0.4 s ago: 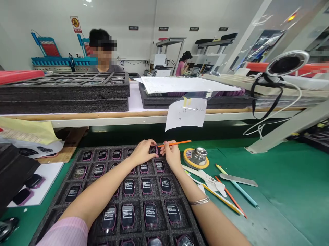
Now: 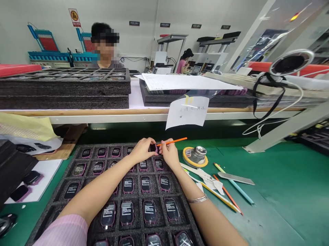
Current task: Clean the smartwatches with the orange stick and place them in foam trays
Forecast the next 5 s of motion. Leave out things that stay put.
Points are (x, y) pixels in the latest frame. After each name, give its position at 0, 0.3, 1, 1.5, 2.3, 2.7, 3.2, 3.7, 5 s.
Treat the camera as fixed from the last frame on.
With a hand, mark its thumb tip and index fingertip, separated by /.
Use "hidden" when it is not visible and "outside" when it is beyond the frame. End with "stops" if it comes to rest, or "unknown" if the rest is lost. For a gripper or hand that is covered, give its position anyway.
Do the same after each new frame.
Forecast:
orange stick: (172, 141) (173, 142) (178, 151) (177, 151) (164, 145) (158, 142) (164, 151) (161, 153) (166, 172)
left hand: (157, 154)/(155, 145) (165, 159)/(161, 158) (161, 170)/(161, 157) (158, 159)/(153, 154) (144, 156)/(142, 148) (145, 156)/(142, 147) (145, 172)/(145, 165) (146, 172)/(144, 159) (148, 193)/(146, 177)
right hand: (159, 140)/(159, 139) (161, 139)/(161, 138) (164, 149)/(162, 152) (162, 151)/(162, 150) unknown

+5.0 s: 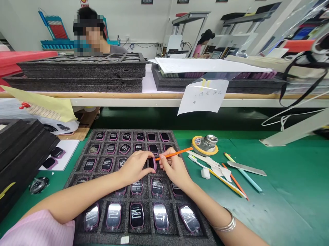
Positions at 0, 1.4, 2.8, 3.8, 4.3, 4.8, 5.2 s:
orange stick: (174, 154) (198, 156) (153, 127) (155, 133) (156, 136) stops
left hand: (155, 171)/(154, 158) (174, 173)/(174, 157) (140, 142)/(138, 132) (138, 140)/(139, 134) (138, 154)/(141, 149) (138, 154)/(138, 145) (140, 154)/(139, 143)
right hand: (157, 154)/(163, 159) (180, 152)/(184, 158) (141, 128)/(141, 126) unknown

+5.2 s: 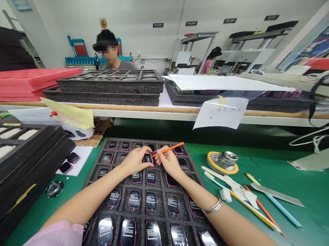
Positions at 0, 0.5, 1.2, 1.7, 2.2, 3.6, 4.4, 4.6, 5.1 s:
orange stick: (168, 150) (179, 147) (173, 163) (177, 158) (154, 139) (156, 148) (152, 150) (157, 148) (159, 159)
left hand: (153, 165)/(152, 153) (160, 176)/(157, 170) (157, 187)/(154, 170) (148, 159)/(149, 155) (138, 152)/(139, 148) (139, 168)/(139, 161) (139, 168)/(139, 157) (145, 183)/(143, 175) (139, 186)/(140, 177)
right hand: (155, 150)/(154, 150) (164, 145)/(162, 147) (159, 164)/(163, 169) (160, 157)/(164, 162) (142, 138)/(142, 136) (143, 147)/(142, 149) (140, 151)/(143, 154) (143, 149)/(146, 152) (145, 160)/(148, 163)

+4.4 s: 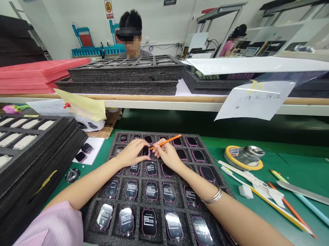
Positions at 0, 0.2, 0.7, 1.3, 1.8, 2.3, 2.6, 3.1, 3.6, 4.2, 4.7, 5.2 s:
orange stick: (166, 142) (171, 140) (173, 151) (169, 156) (168, 154) (158, 138) (148, 124) (148, 131) (150, 131) (137, 128) (137, 129) (142, 130)
left hand: (151, 160)/(150, 149) (158, 174)/(155, 167) (152, 177)/(152, 169) (150, 177)/(148, 161) (145, 154)/(144, 150) (137, 138)/(136, 136) (136, 139)/(135, 137) (135, 143)/(133, 134) (135, 141)/(130, 136) (124, 143)/(125, 139) (124, 143)/(122, 135) (125, 151)/(125, 148)
right hand: (152, 143)/(155, 146) (156, 141)/(158, 144) (159, 152)/(160, 155) (153, 159)/(155, 162) (153, 155)/(157, 158) (145, 140)/(149, 142) (138, 124)/(137, 124) (137, 132)/(136, 130) (138, 131)/(137, 130) (124, 129)/(125, 128) (125, 132)/(126, 130) (128, 133)/(128, 132)

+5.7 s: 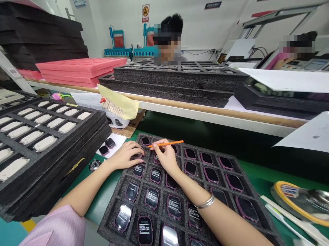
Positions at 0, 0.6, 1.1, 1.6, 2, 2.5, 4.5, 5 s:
orange stick: (165, 144) (160, 153) (181, 146) (184, 154) (183, 156) (181, 156) (185, 143) (178, 154)
purple smartwatch: (137, 155) (136, 152) (138, 153) hidden hidden hidden (145, 145) (145, 145)
purple smartwatch: (159, 157) (159, 157) (159, 157) (156, 159) (155, 158) (155, 156) (159, 148) (159, 148)
purple smartwatch: (156, 175) (156, 175) (156, 175) (156, 175) (156, 175) (156, 175) (158, 162) hidden
left hand: (144, 161)/(144, 156) (141, 156)/(141, 147) (146, 156)/(145, 153) (162, 166)/(161, 158) (160, 164)/(160, 159) (159, 164)/(158, 151) (161, 162)/(161, 159) unknown
right hand: (151, 143)/(153, 145) (147, 150)/(150, 154) (163, 142)/(166, 146) (170, 148)/(172, 152) (168, 151)/(171, 156) (166, 152)/(169, 156) (171, 135)/(175, 141) (166, 147)/(167, 151)

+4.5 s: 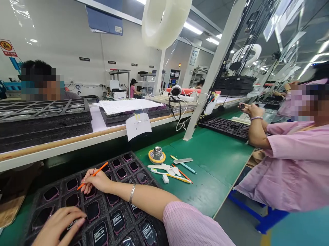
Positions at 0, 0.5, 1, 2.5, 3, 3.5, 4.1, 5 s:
orange stick: (93, 176) (89, 193) (91, 188) (82, 198) (63, 207) (66, 209) (69, 212) (73, 236)
purple smartwatch: (73, 223) hidden hidden (69, 231) hidden hidden hidden hidden
right hand: (74, 179)/(84, 180) (68, 200)/(77, 200) (74, 193)/(79, 199) (61, 212)/(70, 212) (36, 223)/(46, 222) (40, 222)/(55, 216) (41, 235)/(56, 228) outside

